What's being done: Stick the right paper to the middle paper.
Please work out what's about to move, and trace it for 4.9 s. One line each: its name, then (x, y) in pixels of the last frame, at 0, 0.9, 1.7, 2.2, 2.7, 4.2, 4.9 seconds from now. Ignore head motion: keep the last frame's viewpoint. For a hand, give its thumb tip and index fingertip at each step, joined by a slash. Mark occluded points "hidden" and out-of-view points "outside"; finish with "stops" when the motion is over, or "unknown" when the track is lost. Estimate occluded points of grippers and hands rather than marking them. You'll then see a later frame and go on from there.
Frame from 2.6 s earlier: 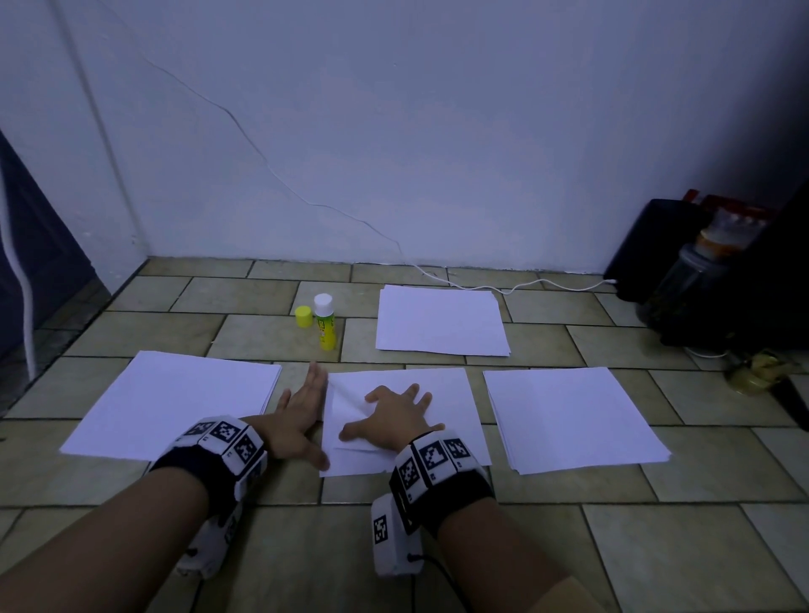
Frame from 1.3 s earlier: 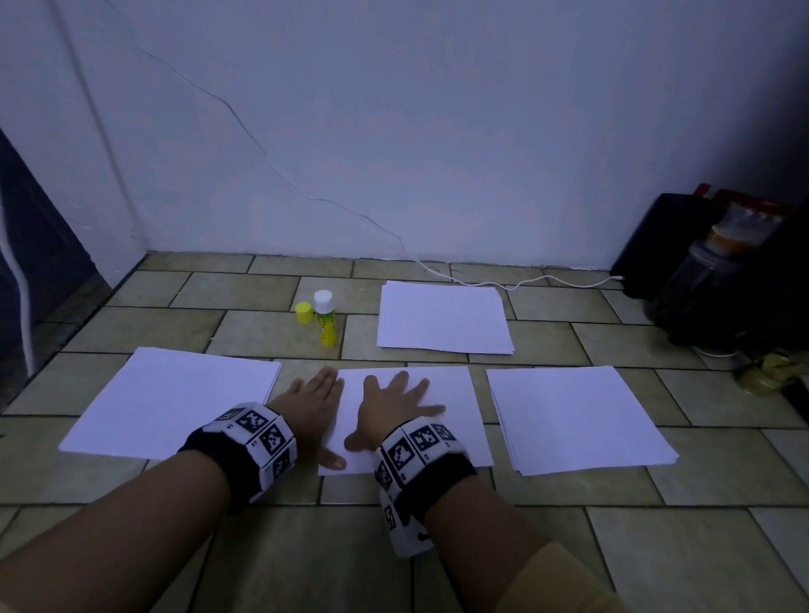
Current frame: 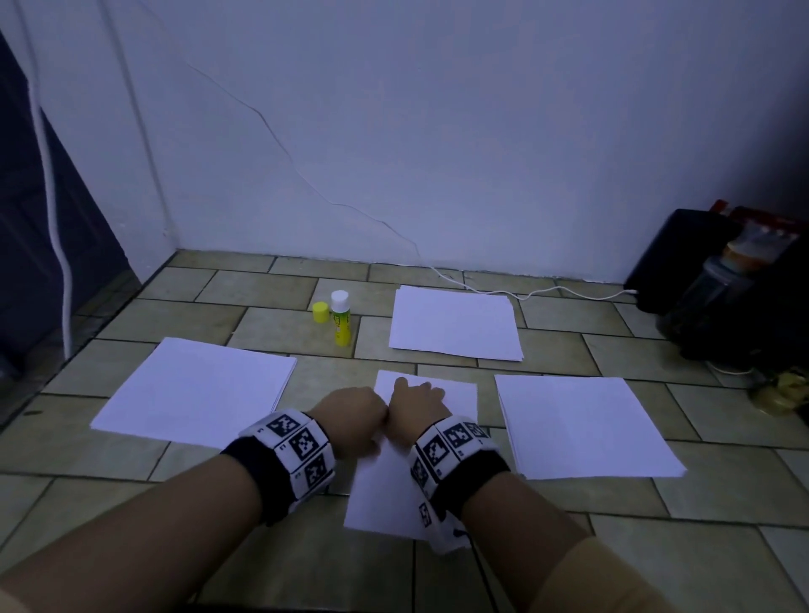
white glued paper sheet: (417, 452) (423, 453) (415, 438) (410, 433) (399, 432) (411, 450) (411, 416)
left hand: (373, 435)/(372, 423) (372, 450)/(364, 379) (352, 460)/(345, 386) (357, 466)/(339, 386) (362, 448)/(334, 394) (344, 417)/(364, 392) (346, 453)/(354, 378)
right hand: (392, 419)/(405, 391) (413, 400)/(427, 374) (364, 438)/(365, 396) (390, 414)/(381, 382) (430, 418)/(454, 378) (398, 409)/(388, 381) (452, 458)/(429, 379)

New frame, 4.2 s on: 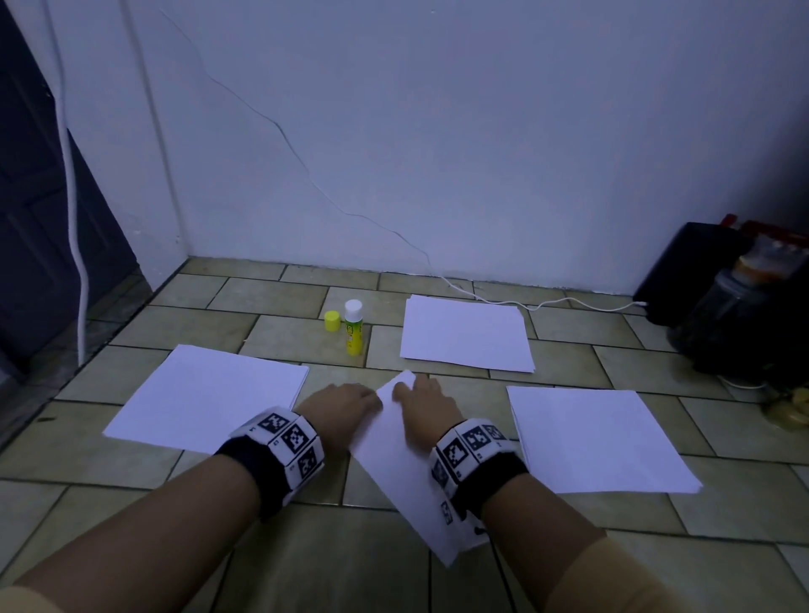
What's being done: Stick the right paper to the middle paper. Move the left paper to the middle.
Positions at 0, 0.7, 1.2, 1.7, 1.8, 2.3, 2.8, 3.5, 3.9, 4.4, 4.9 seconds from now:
white glued paper sheet: (423, 461) (423, 427) (421, 427) (426, 424) (429, 418) (432, 413) (471, 318) (465, 331) stops
left hand: (356, 427)/(377, 402) (359, 464)/(365, 388) (355, 469)/(361, 377) (355, 469)/(358, 379) (356, 471)/(359, 380) (359, 464)/(358, 378) (371, 458)/(355, 374) (375, 463)/(355, 376) (371, 460)/(355, 374) (388, 464)/(355, 372) (372, 456)/(356, 378)
right hand: (411, 419)/(400, 391) (465, 470)/(441, 389) (490, 475)/(479, 370) (480, 471)/(476, 354) (465, 448)/(482, 347) (488, 427)/(474, 408) (517, 337)/(505, 320) (508, 346)/(499, 334) (500, 357)/(498, 334) (525, 388)/(538, 350) (498, 497)/(538, 400)

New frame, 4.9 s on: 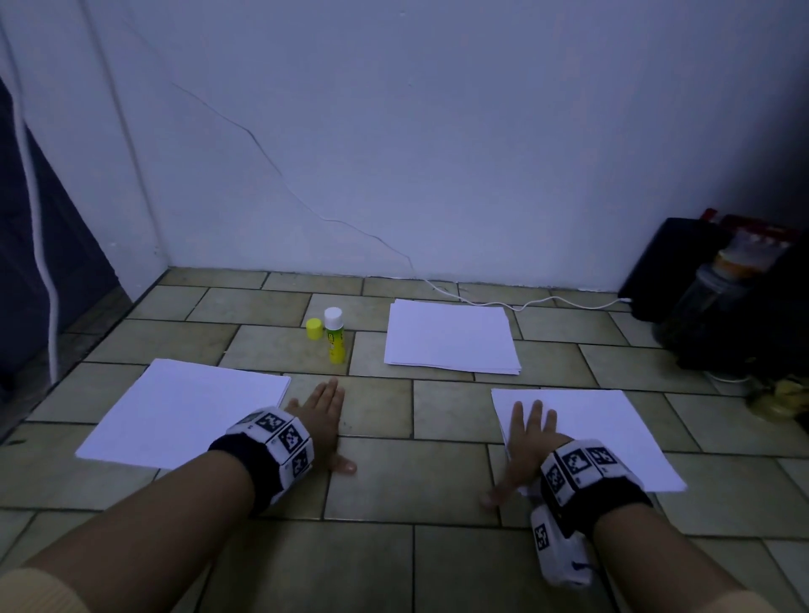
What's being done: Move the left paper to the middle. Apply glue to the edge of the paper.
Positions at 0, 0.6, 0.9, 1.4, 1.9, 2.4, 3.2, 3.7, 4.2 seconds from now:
white paper sheet: (187, 412) (187, 412) (187, 412) (193, 413) (298, 364) (360, 444) (368, 444) stops
yellow glue stick: (335, 335) (335, 335) (335, 335) (335, 335) (335, 335) (335, 335) (335, 335) (335, 334) (431, 347)
left hand: (356, 467)/(339, 386) (260, 446)/(224, 376) (252, 436)/(225, 380) (218, 404)/(248, 360) (326, 368)/(331, 321) (412, 459)/(388, 438) (375, 486)/(403, 423) (379, 486)/(394, 420) (387, 476)/(402, 413)
right hand: (484, 503)/(523, 402) (482, 508)/(524, 403) (483, 505)/(523, 403) (483, 508)/(523, 404) (478, 494)/(526, 400) (470, 438)/(517, 406) (371, 353)/(379, 342) (322, 336)/(343, 339) (414, 355)/(424, 328)

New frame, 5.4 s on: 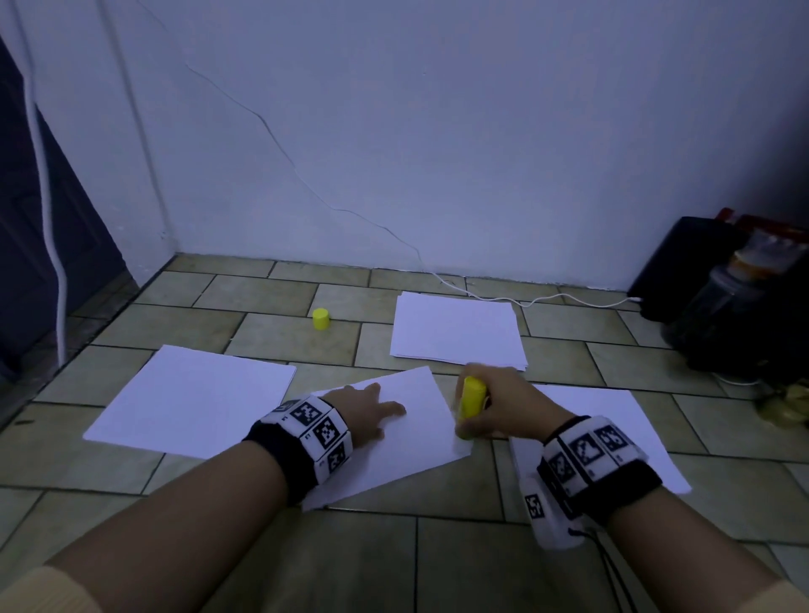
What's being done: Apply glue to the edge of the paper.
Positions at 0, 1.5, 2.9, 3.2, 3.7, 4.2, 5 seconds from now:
white paper sheet: (375, 432) (385, 437) (372, 442) (375, 439) (376, 446) (382, 445) (403, 441)
yellow glue stick: (470, 404) (437, 402) (422, 352) (437, 378) (467, 406) (436, 357) (385, 354)
left hand: (382, 429)/(401, 407) (372, 444)/(375, 402) (388, 456)/(398, 405) (388, 452)/(399, 402) (368, 430)/(404, 406) (362, 421)/(372, 396) (367, 442)/(368, 389)
right hand: (460, 434)/(464, 397) (430, 416)/(433, 393) (413, 358)/(424, 342) (428, 386)/(438, 365) (455, 415)/(470, 400) (423, 357)/(440, 345) (379, 362)/(388, 341)

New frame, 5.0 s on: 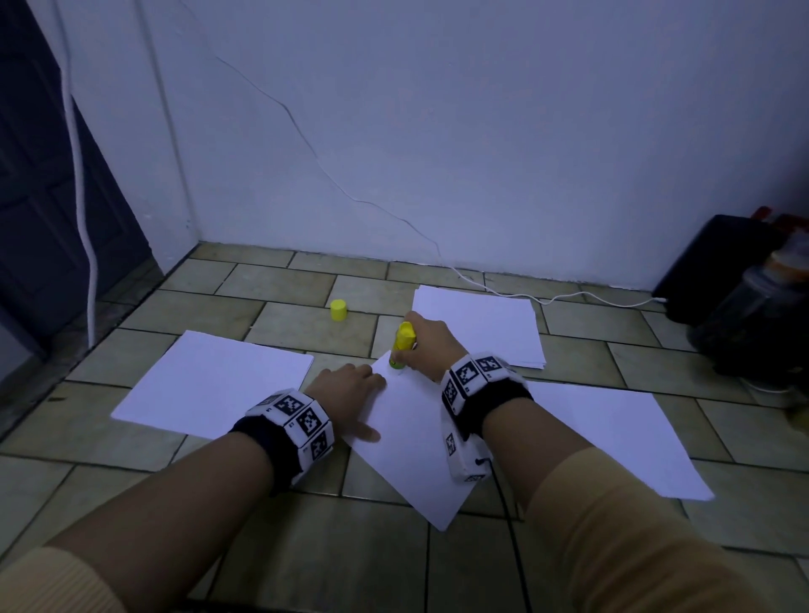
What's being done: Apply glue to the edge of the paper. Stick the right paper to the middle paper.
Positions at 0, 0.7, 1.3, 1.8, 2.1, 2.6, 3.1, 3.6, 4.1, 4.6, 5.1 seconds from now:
white paper sheet: (417, 434) (414, 434) (405, 415) (422, 409) (423, 415) (423, 415) (423, 415) (423, 415) (423, 415) hidden hidden
white paper sheet: (613, 437) (613, 437) (613, 437) (613, 437) (613, 437) (613, 437) (613, 437) (613, 437) (595, 389) (426, 404) (429, 406)
yellow glue stick: (402, 346) (494, 401) (503, 337) (393, 322) (364, 321) stops
left hand: (381, 433)/(383, 381) (363, 410)/(386, 376) (355, 415)/(371, 376) (357, 420)/(362, 374) (360, 422)/(360, 375) (360, 421)/(362, 374) (372, 431)/(364, 372) (359, 421)/(362, 371) stops
right hand: (395, 354)/(405, 334) (484, 415)/(487, 393) (499, 344)/(516, 336) (384, 327)/(393, 323) (362, 331)/(370, 311) (366, 336)/(389, 309) (510, 405)/(525, 365) (552, 478)/(581, 401) (593, 410)/(598, 366) (412, 420)/(422, 372) (402, 415)/(420, 373)

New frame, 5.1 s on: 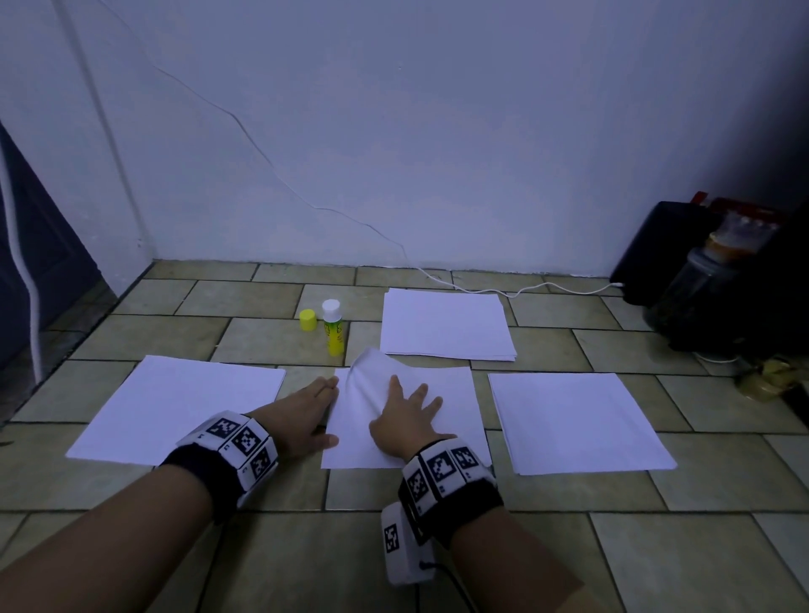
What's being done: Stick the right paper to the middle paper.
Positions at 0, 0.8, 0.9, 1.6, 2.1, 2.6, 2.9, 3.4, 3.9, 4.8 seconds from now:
left hand: (344, 430)/(337, 376) (344, 431)/(337, 377) (344, 431)/(336, 376) (345, 429)/(337, 375) (343, 431)/(334, 377) (343, 431)/(335, 377) (344, 431)/(336, 377) (336, 429)/(337, 376) (341, 415)/(342, 359) (340, 458)/(340, 374)
right hand: (380, 421)/(396, 377) (389, 424)/(397, 380) (389, 425)/(398, 380) (385, 426)/(399, 381) (384, 427)/(399, 382) (386, 425)/(399, 382) (382, 425)/(400, 380) (355, 429)/(382, 395) (387, 432)/(380, 395) (340, 438)/(345, 376)

